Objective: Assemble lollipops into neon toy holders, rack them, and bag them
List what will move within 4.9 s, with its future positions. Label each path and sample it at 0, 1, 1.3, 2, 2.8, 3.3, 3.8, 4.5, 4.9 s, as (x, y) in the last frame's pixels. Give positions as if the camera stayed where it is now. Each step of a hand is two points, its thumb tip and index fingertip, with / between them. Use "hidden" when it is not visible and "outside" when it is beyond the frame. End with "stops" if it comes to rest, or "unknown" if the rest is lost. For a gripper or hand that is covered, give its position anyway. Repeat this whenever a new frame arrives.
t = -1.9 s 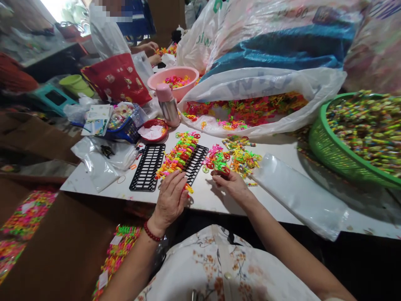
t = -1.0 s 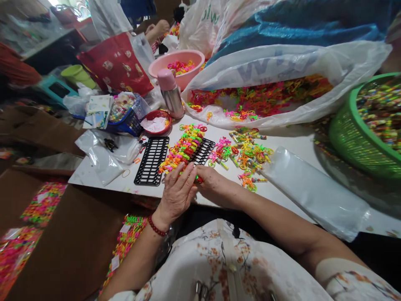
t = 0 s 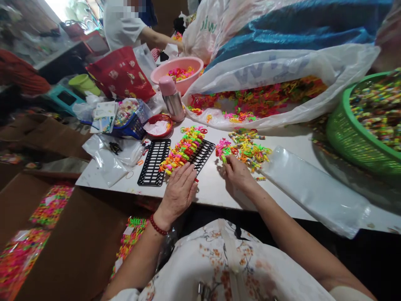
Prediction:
pink and green lollipop toy bunch: (224, 155) (207, 163) (200, 167) hidden hidden hidden hidden hidden hidden
orange and green lollipop toy bunch: (246, 179) (246, 179) (246, 179) (236, 179) (198, 169) (199, 171) (198, 174) hidden hidden
green lollipop toy bunch: hidden hidden hidden hidden hidden hidden (226, 151) (230, 153) (208, 161)
left hand: (195, 184)/(200, 171) (198, 180)/(200, 161) (195, 180)/(197, 164) (199, 182)/(201, 172) (195, 182)/(196, 163) (197, 179)/(200, 161) (198, 179)/(199, 165) (200, 176)/(200, 165) (197, 174)/(198, 156)

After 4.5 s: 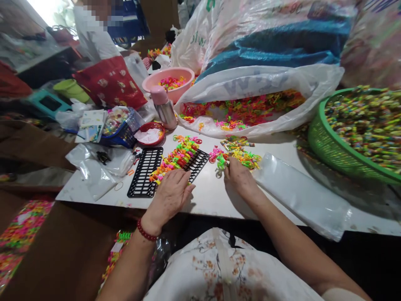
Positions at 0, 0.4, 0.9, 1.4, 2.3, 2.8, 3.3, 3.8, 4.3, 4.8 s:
green lollipop toy bunch: (221, 161) (199, 171) (192, 178) (189, 177) (186, 179) (188, 180) (188, 180) (188, 180) hidden hidden
pink and red lollipop toy bunch: (214, 154) (214, 154) (214, 154) (214, 154) (214, 154) (215, 154) (193, 166) (189, 171) (190, 173) (189, 176)
left hand: (192, 185)/(192, 175) (189, 183)/(190, 165) (190, 184)/(193, 168) (191, 184)/(191, 168) (190, 185)/(186, 165) (190, 185)/(191, 168) (186, 185)/(190, 166) (187, 183)/(188, 161) (188, 180)/(191, 162) (188, 176)/(191, 170)
right hand: (228, 168)/(224, 162) (191, 176)/(193, 177) (191, 183)/(185, 178) (188, 182)/(184, 179) (185, 185)/(182, 182) (219, 160)/(220, 160) (189, 172)/(189, 174) (186, 175)/(186, 177) (188, 177)/(188, 180) (186, 178)/(185, 177)

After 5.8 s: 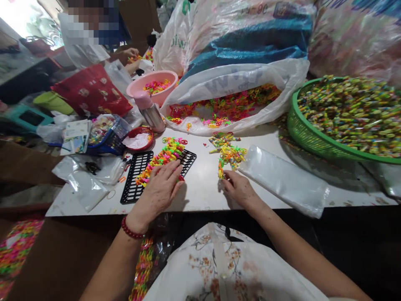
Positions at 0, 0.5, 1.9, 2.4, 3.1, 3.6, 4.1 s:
orange and yellow lollipop toy bunch: (221, 170) (184, 168) hidden hidden hidden hidden hidden
green and yellow lollipop toy bunch: (233, 156) (233, 156) (232, 158) (197, 168) (185, 176) stops
left hand: (181, 181)/(183, 168) (179, 181)/(180, 161) (182, 184)/(185, 175) (180, 185)/(184, 167) (180, 183)/(183, 164) (183, 184)/(185, 167) (185, 184)/(189, 170)
right hand: (223, 180)/(221, 178) (178, 172)/(179, 171) (241, 159)/(240, 156) (192, 175)/(192, 174) (187, 181)/(178, 176) (185, 179)/(180, 176) (230, 168)/(233, 165)

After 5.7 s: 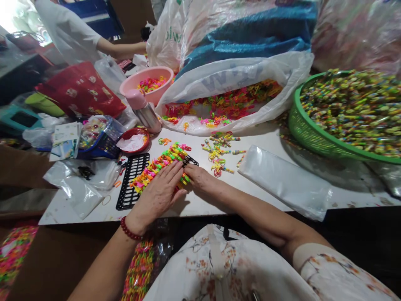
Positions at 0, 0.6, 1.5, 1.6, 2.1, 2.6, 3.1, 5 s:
yellow and red lollipop toy bunch: (217, 167) (215, 174) (189, 179) (187, 180) hidden hidden hidden hidden
yellow lollipop toy bunch: hidden (215, 162) (215, 162) (215, 162) (215, 162) (224, 173) (213, 174) hidden
left hand: (185, 191)/(187, 170) (188, 189)/(190, 172) (188, 190)/(191, 166) (190, 190)/(192, 166) (189, 190)/(192, 169) (190, 194)/(196, 176) (192, 197)/(196, 175) (192, 195)/(197, 171)
right hand: (186, 178)/(181, 177) (223, 174)/(221, 175) unknown

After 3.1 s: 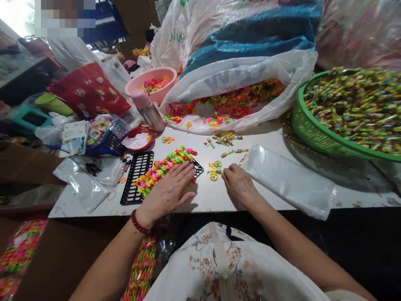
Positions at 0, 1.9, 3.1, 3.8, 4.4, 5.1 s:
black rack loaded with neon toys: (167, 171) (167, 171) (155, 168) (159, 175) stops
orange and yellow toy holders: hidden hidden (212, 126) (217, 165) (214, 179) (218, 185)
wrapped lollipop stick: hidden hidden hidden (231, 165) (228, 181) (228, 184)
left hand: (194, 193)/(198, 172) (194, 191)/(199, 168) (185, 181)/(191, 162) (207, 167)/(208, 170) (213, 177)/(213, 180) (217, 175)/(215, 183)

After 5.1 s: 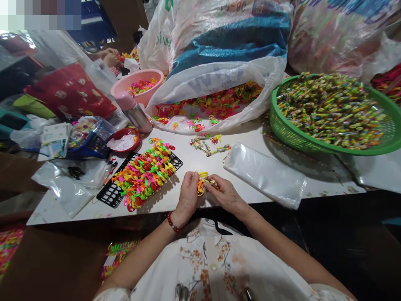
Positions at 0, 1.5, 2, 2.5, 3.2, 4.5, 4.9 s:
orange and yellow toy holders: (201, 182) (210, 167) stops
pink and red toy holders: hidden hidden hidden (203, 171) (202, 182) (206, 183) (204, 180)
wrapped lollipop stick: (210, 181) (220, 169) stops
wrapped lollipop stick: (214, 184) (221, 189) (230, 175) (227, 173) (211, 179) (214, 185) (210, 181)
right hand: (204, 183)/(203, 185) (221, 185)/(213, 181) (225, 171)/(220, 166) (219, 171)/(218, 171) (210, 181)/(210, 178) (211, 185)/(208, 186) (211, 180)/(206, 181)

